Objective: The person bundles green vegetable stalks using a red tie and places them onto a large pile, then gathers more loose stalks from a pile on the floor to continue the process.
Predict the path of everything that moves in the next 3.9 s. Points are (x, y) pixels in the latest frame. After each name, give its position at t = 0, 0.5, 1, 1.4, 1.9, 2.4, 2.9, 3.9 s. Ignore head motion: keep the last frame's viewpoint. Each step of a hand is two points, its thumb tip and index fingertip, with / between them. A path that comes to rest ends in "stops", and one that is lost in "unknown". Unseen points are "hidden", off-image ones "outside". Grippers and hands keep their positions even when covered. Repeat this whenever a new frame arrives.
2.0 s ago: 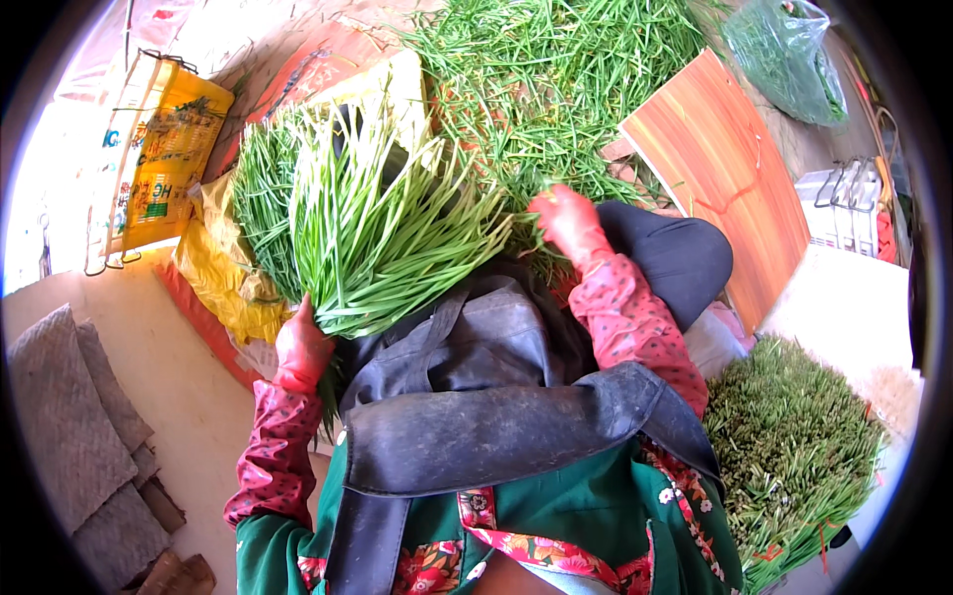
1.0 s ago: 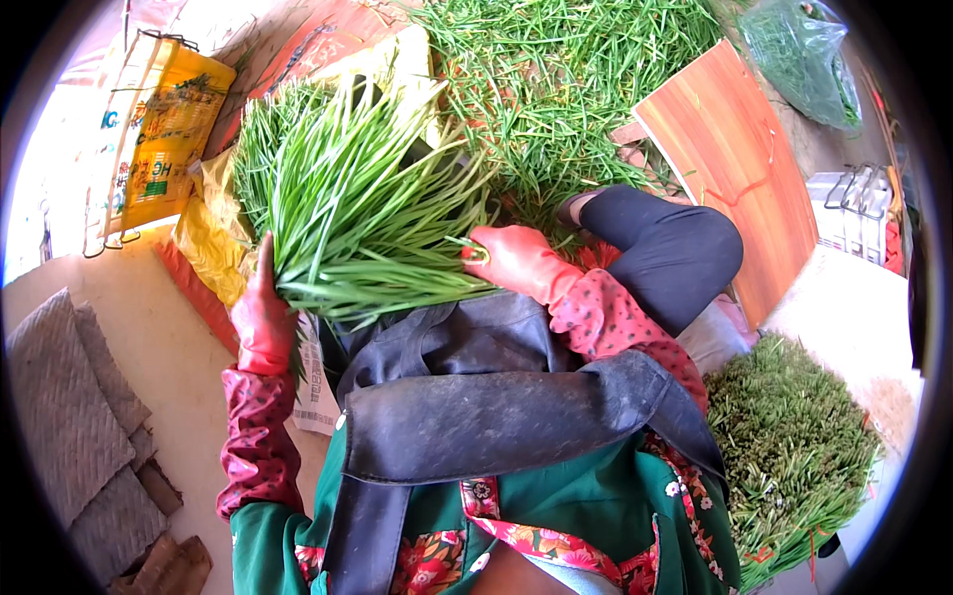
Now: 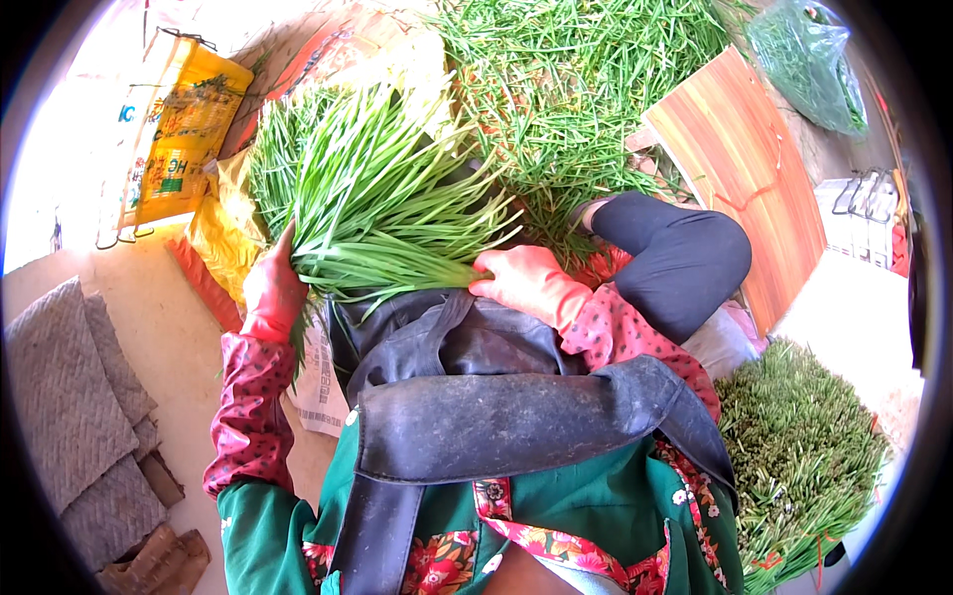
left hand: (309, 262)/(294, 217) (311, 261)/(295, 217) (317, 268)/(298, 214) (320, 264)/(300, 216) (303, 275)/(288, 221) (309, 290)/(302, 227) (302, 280)/(294, 225) (302, 287)/(294, 235)
right hand: (477, 288)/(486, 272) (454, 293)/(456, 290) (447, 283)/(455, 278) (454, 286)/(464, 273) (460, 263)/(460, 253) (492, 231)/(490, 231) (483, 260)/(487, 253) (450, 282)/(461, 270)

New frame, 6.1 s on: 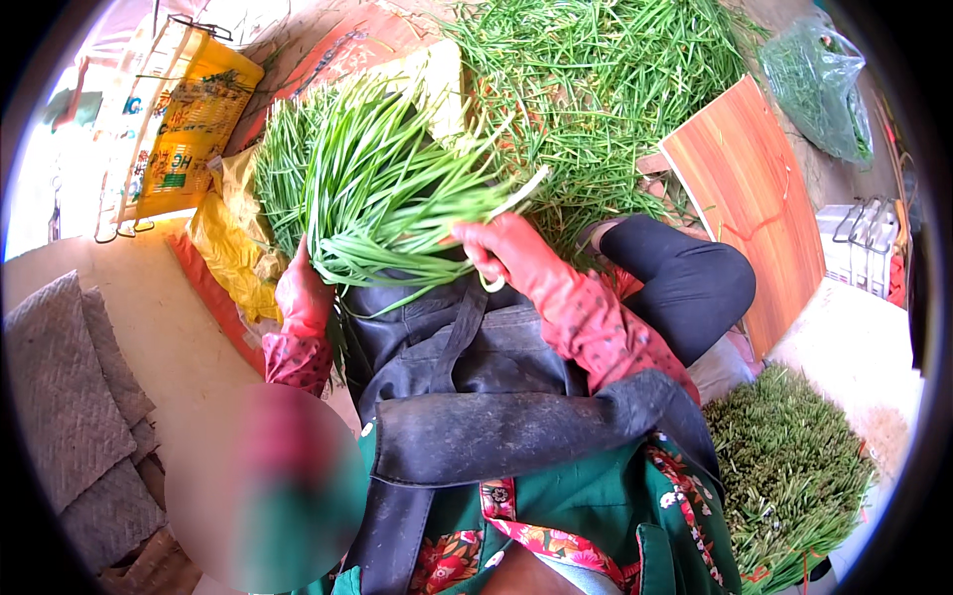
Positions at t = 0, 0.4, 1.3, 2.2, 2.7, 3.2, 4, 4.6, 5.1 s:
bunch of green chive stalks: (390, 193) (379, 195) (392, 190) (386, 185) (373, 76) (500, 238) (545, 321) (502, 300) (481, 288)
left hand: (337, 266)/(310, 232) (314, 255)/(290, 218) (314, 266)/(298, 217) (303, 241)/(299, 192) (280, 28)/outside (351, 307)/(358, 239) (475, 340)/(534, 280) (472, 351)/(493, 298) (437, 322)/(473, 278)
right hand: (461, 231)/(454, 247) (495, 220)/(495, 217) (423, 279)/(426, 269) (451, 219)/(460, 217) (495, 262)/(497, 238) (499, 129)/(455, 119) (572, 201)/(530, 200) (625, 198)/(624, 191) (642, 233)/(625, 215)

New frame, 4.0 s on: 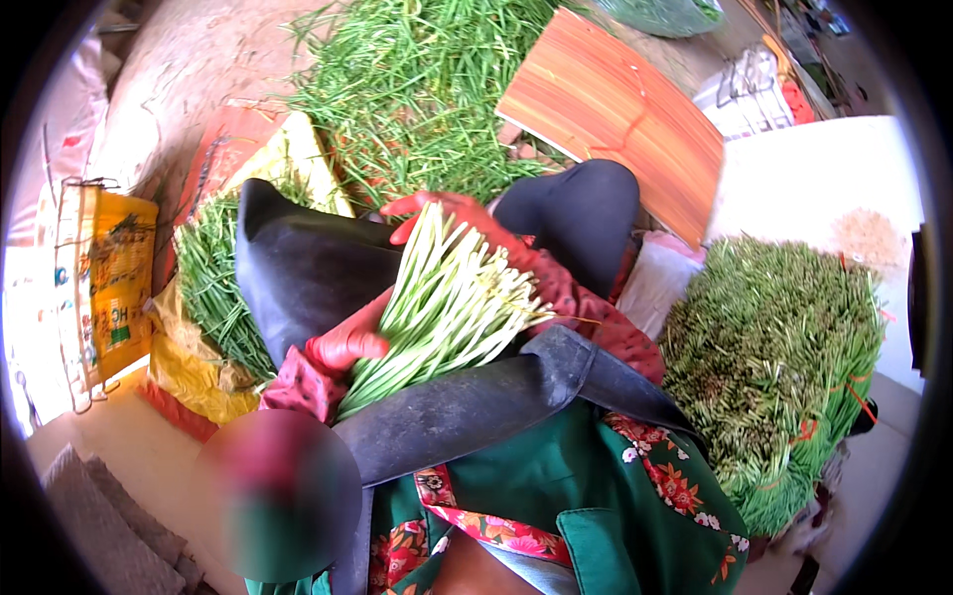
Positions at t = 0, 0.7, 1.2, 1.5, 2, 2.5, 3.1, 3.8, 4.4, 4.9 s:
bunch of green chive stalks: (444, 309) (404, 310) (380, 307) (363, 287) (382, 291) (402, 289) (311, 185) (420, 221) (510, 199) (521, 206)
left hand: (374, 348)/(424, 281) (393, 363)/(400, 313) (351, 351)/(376, 304) (349, 317)/(363, 275) (350, 217)/(379, 217) (388, 272)/(413, 276) (296, 218)/(334, 87) (392, 173)/(417, 160) (434, 169)/(424, 140) (459, 164)/(460, 175)
right hand: (419, 199)/(392, 216) (483, 173)/(482, 168) (493, 193)/(483, 187) (416, 227)/(400, 194) (371, 192)/(369, 162) (418, 149)/(416, 143) (236, 131)/(216, 106) (414, 275)/(434, 168) (544, 223)/(478, 220) (564, 244)/(488, 255)

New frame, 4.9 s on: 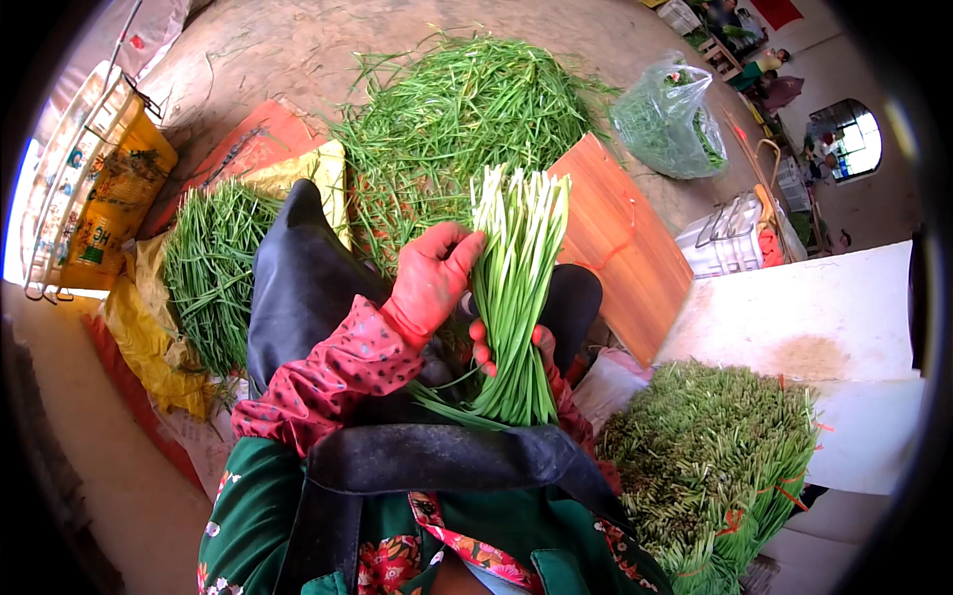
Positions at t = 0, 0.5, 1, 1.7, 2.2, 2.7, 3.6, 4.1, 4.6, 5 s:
bunch of green chive stalks: (514, 290) (516, 292) (509, 291) (549, 303) (546, 299) (540, 309) (646, 323) (619, 268) (632, 268) (622, 250)
left hand: (481, 241)/(476, 250) (472, 210)/(466, 203) (466, 217)/(459, 236) (540, 250)/(542, 228) (528, 231)/(520, 226) (545, 261)/(528, 242) (493, 208)/(493, 210) (469, 266)/(469, 270) (308, 202)/(315, 195) (314, 262)/(316, 258)
right hand: (540, 328)/(474, 324) (541, 339)/(468, 301) (539, 334)/(465, 301) (568, 340)/(517, 316) (560, 351)/(510, 330) (547, 349)/(503, 331) (660, 325)/(631, 313) (612, 267)/(629, 248) (631, 282)/(637, 257) (448, 285)/(465, 278)

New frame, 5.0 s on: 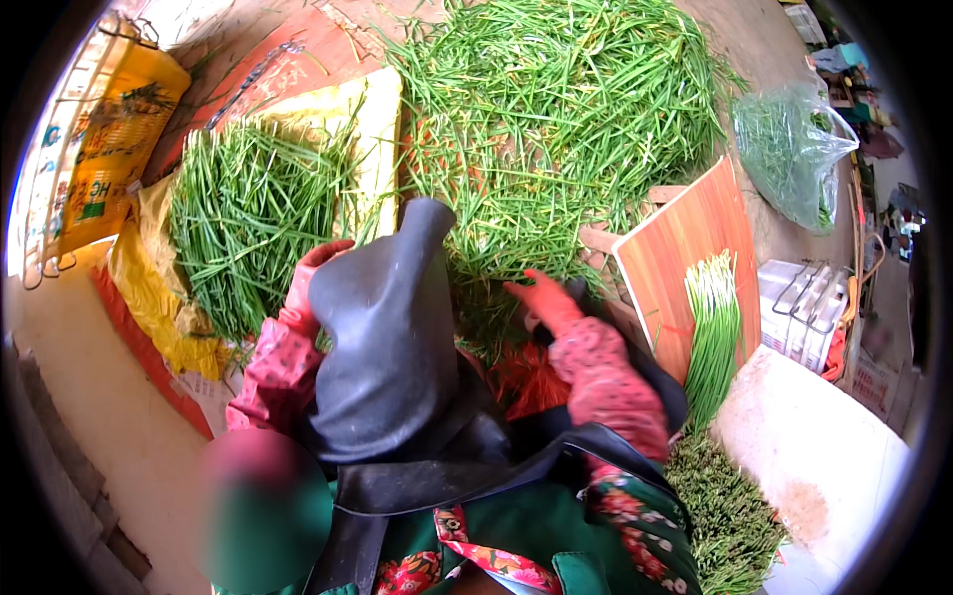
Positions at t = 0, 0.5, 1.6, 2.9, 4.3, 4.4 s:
bunch of green chive stalks: hidden hidden hidden (225, 205) (334, 224) (335, 225)
left hand: (345, 253)/(349, 242) (467, 245)/(460, 226) (262, 193)/(219, 180) (223, 187)/(202, 189) (274, 186)/(260, 166) (295, 193)/(289, 184)
right hand: (508, 288)/(529, 275) (498, 233)/(515, 235) (437, 209)/(438, 207) (408, 239)/(410, 232) (340, 177)/(340, 174) (342, 182)/(341, 178)

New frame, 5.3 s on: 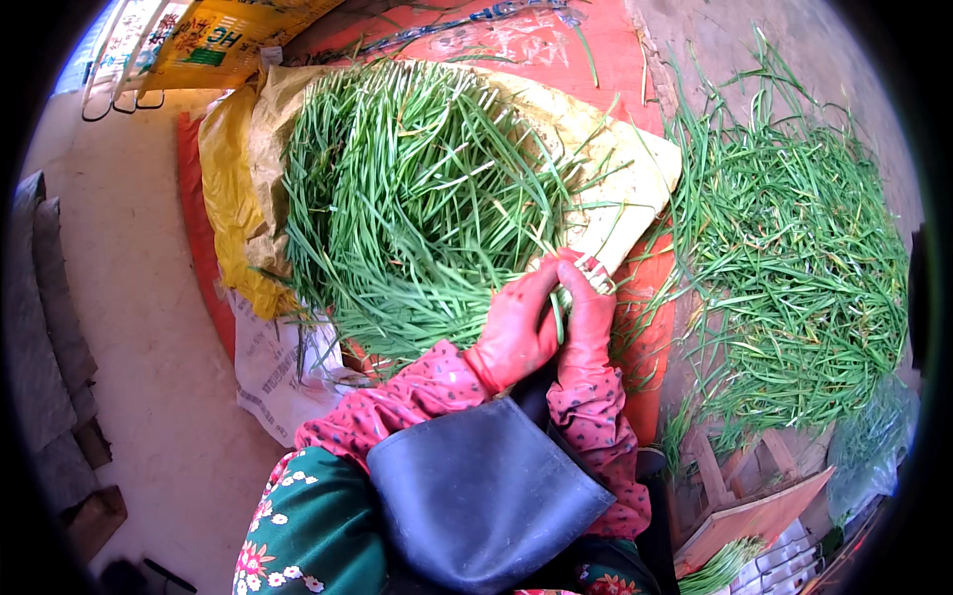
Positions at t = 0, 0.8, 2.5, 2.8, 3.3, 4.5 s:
bunch of green chive stalks: (476, 305) (648, 243) (711, 339) (723, 396) (691, 463) (417, 485)
left hand: (549, 304)/(558, 262) (606, 287)/(635, 299) (659, 405)/(701, 356) (755, 275)/(754, 174) (452, 588)/(462, 536) (316, 540)/(326, 524)
right hand: (562, 267)/(566, 249) (592, 393)/(615, 342) (707, 379)/(727, 354) (733, 385)/(736, 374) (714, 461)/(733, 445) (625, 515)/(621, 499)

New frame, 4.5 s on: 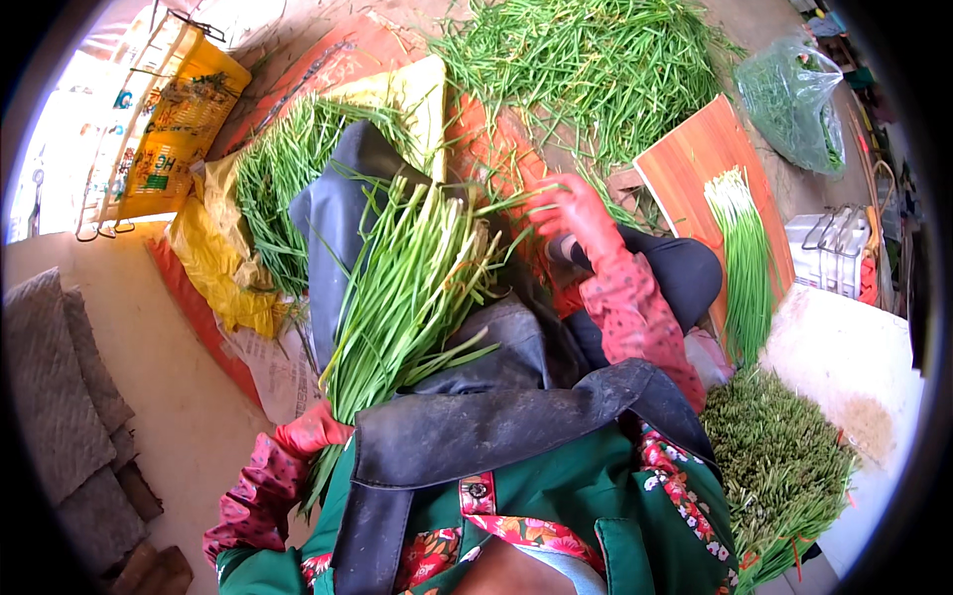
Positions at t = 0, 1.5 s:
bunch of green chive stalks: (405, 297) (391, 230)
left hand: (358, 429)/(362, 408) (336, 328)/(340, 302)
right hand: (548, 188)/(540, 189) (665, 169)/(647, 159)

